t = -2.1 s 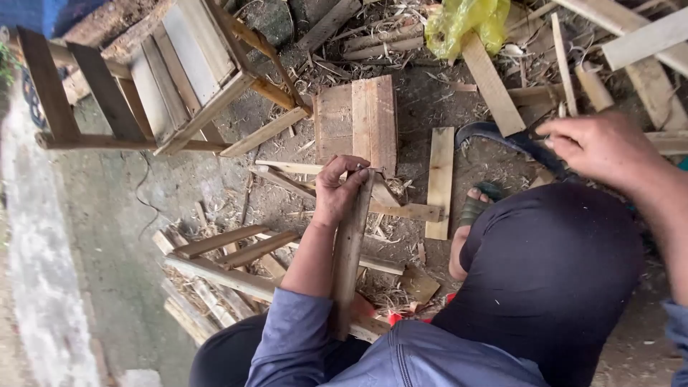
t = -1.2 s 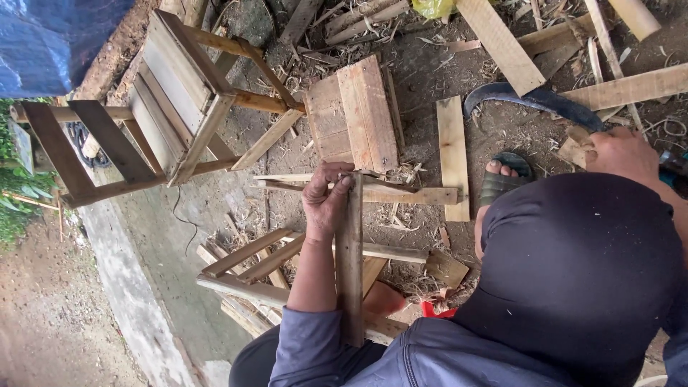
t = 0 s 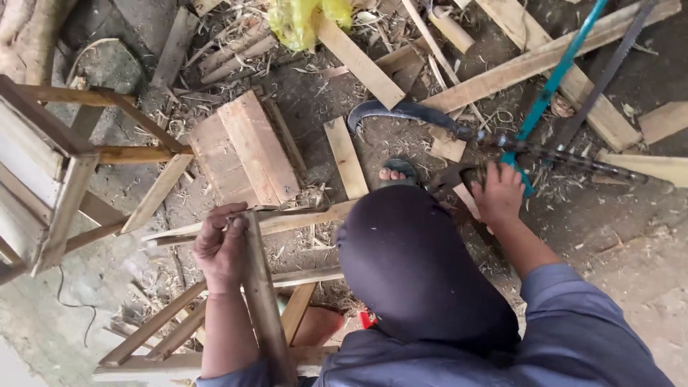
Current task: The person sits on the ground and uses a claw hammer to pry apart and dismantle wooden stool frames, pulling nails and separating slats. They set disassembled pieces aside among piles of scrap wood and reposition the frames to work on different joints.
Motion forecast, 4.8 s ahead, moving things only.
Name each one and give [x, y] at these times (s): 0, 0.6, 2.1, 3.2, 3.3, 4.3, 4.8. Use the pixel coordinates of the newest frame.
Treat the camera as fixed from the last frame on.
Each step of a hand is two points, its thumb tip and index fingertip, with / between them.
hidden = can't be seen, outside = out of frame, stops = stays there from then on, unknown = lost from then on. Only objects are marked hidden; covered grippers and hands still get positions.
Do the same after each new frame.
claw hammer: [464, 196] [509, 156] [274, 241] [290, 234] [289, 231] [295, 176] [294, 179]
wooden stool frame with cross slat: [263, 296] [284, 289] [309, 294] [301, 288] [300, 289] [306, 285] [305, 286]
left hand: [240, 220]/[240, 230] [264, 211]/[260, 206] [279, 223]/[274, 226] [258, 219]/[265, 217] [256, 218]/[263, 215] [264, 211]/[277, 209] [264, 212]/[277, 210]
right hand: [476, 186]/[490, 162] [516, 177]/[518, 172] [321, 245]/[296, 214] [334, 246]/[311, 214] [331, 244]/[305, 209] [299, 210]/[301, 199] [303, 214]/[300, 200]

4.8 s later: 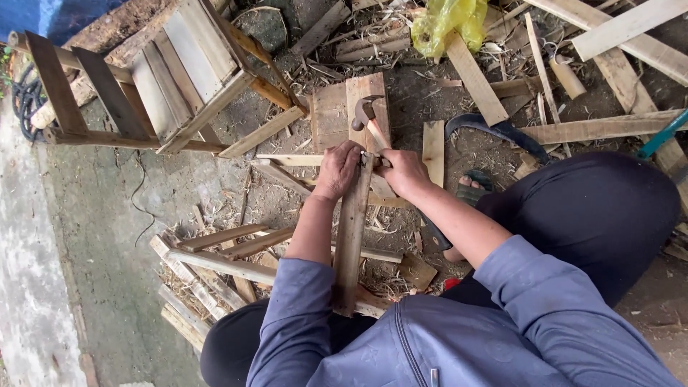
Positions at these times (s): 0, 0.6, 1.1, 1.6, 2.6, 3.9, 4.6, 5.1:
claw hammer: [381, 140] [381, 139] [381, 136] [379, 137] [378, 138] [400, 160] [412, 162] [415, 167]
wooden stool frame with cross slat: [350, 231] [353, 226] [354, 226] [355, 227] [360, 222] [364, 230] [364, 223] [360, 226]
left hand: [356, 148]/[363, 154] [357, 144]/[360, 151] [359, 143]/[364, 149] [359, 143]/[362, 151] [363, 141]/[361, 150] [359, 149]/[363, 145] [358, 147]/[364, 141] [356, 145]/[360, 139]
right hand: [375, 171]/[375, 160] [381, 168]/[379, 155] [380, 166]/[380, 158] [378, 169]/[378, 158] [381, 170]/[381, 159] [430, 193]/[410, 157] [431, 193]/[423, 171] [436, 196]/[431, 175]

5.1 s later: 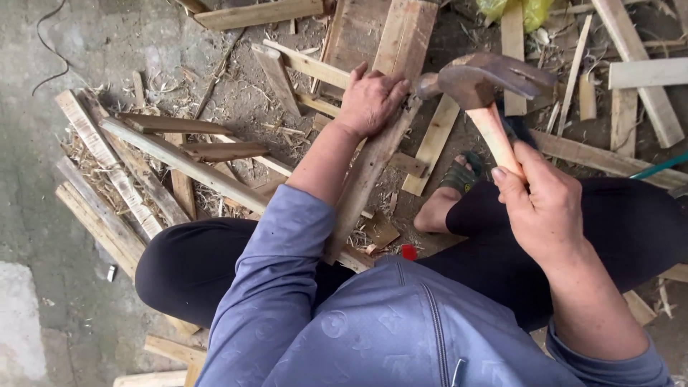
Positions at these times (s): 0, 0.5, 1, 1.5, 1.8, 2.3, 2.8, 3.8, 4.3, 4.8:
claw hammer: [493, 134] [510, 134] [537, 123] [547, 124] [519, 126] [498, 131] [474, 134] [473, 132] [475, 135] [464, 130]
wooden stool frame with cross slat: [368, 177] [364, 171] [358, 168] [364, 170] [364, 171] [384, 157] [393, 157] [362, 170] stops
left hand: [406, 83]/[403, 79] [403, 77]/[400, 81] [399, 75]/[398, 83] [403, 82]/[403, 85] [404, 82]/[402, 86] [407, 79]/[402, 82] [408, 76]/[402, 79] [393, 81]/[391, 81] [393, 81]/[390, 80] [391, 84]/[390, 89]
right hand: [502, 175]/[508, 150] [517, 170]/[526, 141] [533, 158]/[533, 128] [534, 156]/[535, 137] [509, 165]/[515, 123] [493, 166]/[487, 147] [476, 165]/[480, 124] [473, 172]/[489, 128] [473, 174]/[475, 144] [468, 171]/[479, 132]

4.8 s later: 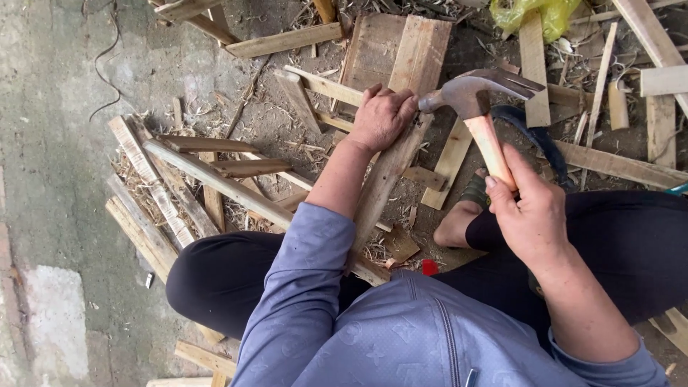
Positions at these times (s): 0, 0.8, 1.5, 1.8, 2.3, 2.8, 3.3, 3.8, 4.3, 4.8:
claw hammer: [489, 145] [493, 143] [497, 132] [494, 129] [488, 131] [464, 118] [437, 88] [440, 86] [430, 89] [426, 91]
wooden stool frame with cross slat: [384, 183] [389, 180] [395, 175] [393, 176] [395, 171] [389, 181] [391, 179] [386, 184] [383, 175] [384, 175]
left hand: [414, 100]/[412, 104] [416, 102]/[415, 100] [417, 98]/[417, 98] [415, 100]/[415, 97] [413, 99]/[413, 96] [416, 100]/[414, 97] [413, 95]/[406, 104] [172, 138]/[155, 134] [213, 143]/[213, 154] [216, 145]/[217, 156]
right hand: [493, 186]/[504, 147] [493, 180]/[497, 152] [493, 168]/[498, 148] [488, 163]/[500, 125] [481, 164]/[479, 132] [454, 144]/[450, 124] [421, 110]/[427, 103] [425, 108]/[431, 102] [421, 99]/[424, 102] [422, 101]/[427, 111]

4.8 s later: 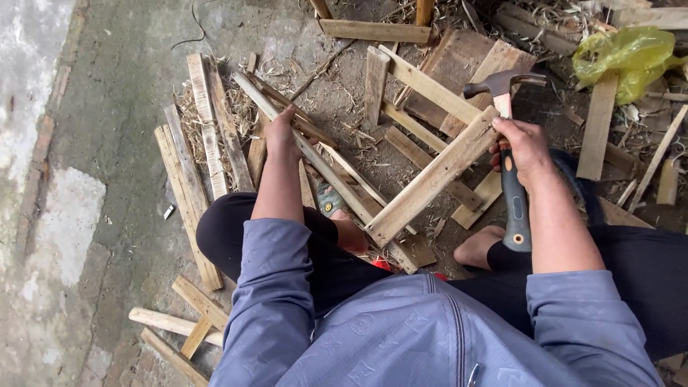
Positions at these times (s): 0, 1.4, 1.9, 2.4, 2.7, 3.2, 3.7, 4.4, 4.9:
claw hammer: [503, 113] [506, 119] [506, 115] [511, 113] [506, 117] [574, 132] [576, 170] [571, 169] [570, 174]
wooden stool frame with cross slat: [434, 177] [432, 182] [434, 179] [434, 178] [432, 182] [431, 185] [431, 196] stops
left hand: [292, 100]/[287, 110] [286, 110]/[281, 112] [287, 108]/[280, 110] [472, 128]/[466, 98] [497, 142]/[513, 111] [486, 142]/[505, 121] [498, 146]/[507, 122] [504, 154]/[514, 127] [505, 153]/[497, 137]
right hand: [496, 121]/[496, 132] [496, 127]/[496, 139] [496, 124]/[497, 137] [497, 122]/[496, 137] [493, 128]/[492, 141] [565, 162]/[582, 122] [576, 203]/[590, 160] [578, 210]/[591, 165] [569, 212]/[583, 169]

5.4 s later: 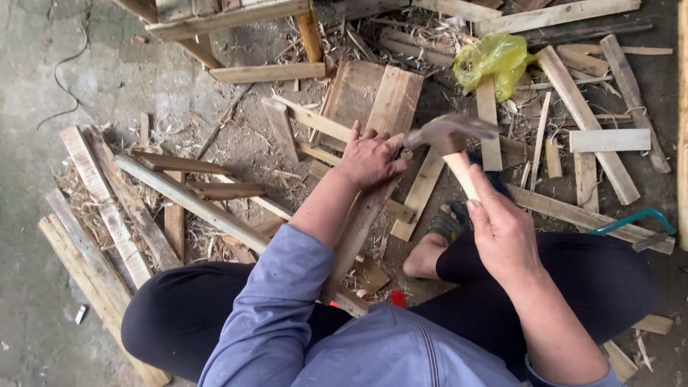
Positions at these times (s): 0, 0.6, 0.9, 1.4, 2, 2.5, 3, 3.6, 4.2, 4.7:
claw hammer: [463, 174] [462, 185] [481, 173] [472, 178] [470, 172] [455, 173] [457, 170] [453, 168] [456, 172] [463, 171]
left hand: [413, 165]/[399, 147] [409, 168]/[399, 148] [409, 165]/[401, 147] [408, 160]/[404, 146] [407, 158]/[406, 152] [407, 156]/[395, 157] [398, 155]/[400, 152] [406, 153]/[406, 148] stops
right hand: [472, 204]/[473, 167] [468, 208]/[472, 176] [483, 201]/[494, 166] [480, 207]/[486, 172] [476, 202]/[482, 165] [466, 203]/[465, 164] [466, 200]/[465, 161] [466, 198]/[460, 158] [467, 202]/[464, 161] [474, 204]/[471, 164]

